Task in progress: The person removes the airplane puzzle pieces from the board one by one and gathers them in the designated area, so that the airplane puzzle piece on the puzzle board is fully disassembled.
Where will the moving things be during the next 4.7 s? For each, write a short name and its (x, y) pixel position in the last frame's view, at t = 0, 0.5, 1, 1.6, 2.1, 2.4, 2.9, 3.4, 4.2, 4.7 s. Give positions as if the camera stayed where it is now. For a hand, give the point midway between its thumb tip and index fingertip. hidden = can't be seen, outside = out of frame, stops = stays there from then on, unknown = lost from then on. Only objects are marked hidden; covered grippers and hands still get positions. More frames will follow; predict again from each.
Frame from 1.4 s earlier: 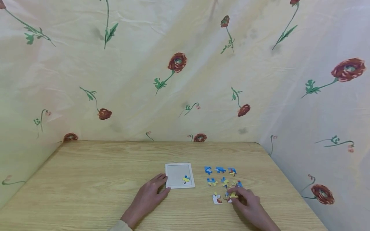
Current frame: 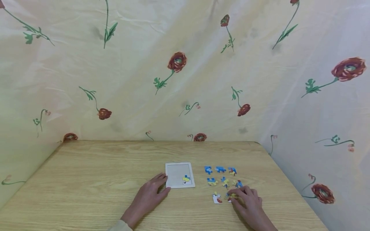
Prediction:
right hand: (235, 198) (233, 192) (222, 186) (208, 182) (200, 180) (196, 179) (193, 179) stops

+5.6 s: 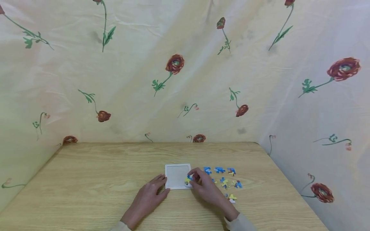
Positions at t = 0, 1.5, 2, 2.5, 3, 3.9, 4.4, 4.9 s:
blue, yellow and white corner puzzle piece: (189, 181) (217, 186) (225, 188) (234, 191) (243, 194) (243, 197) stops
right hand: (195, 179) (222, 185) (232, 186) (242, 188) (250, 191) (248, 195) stops

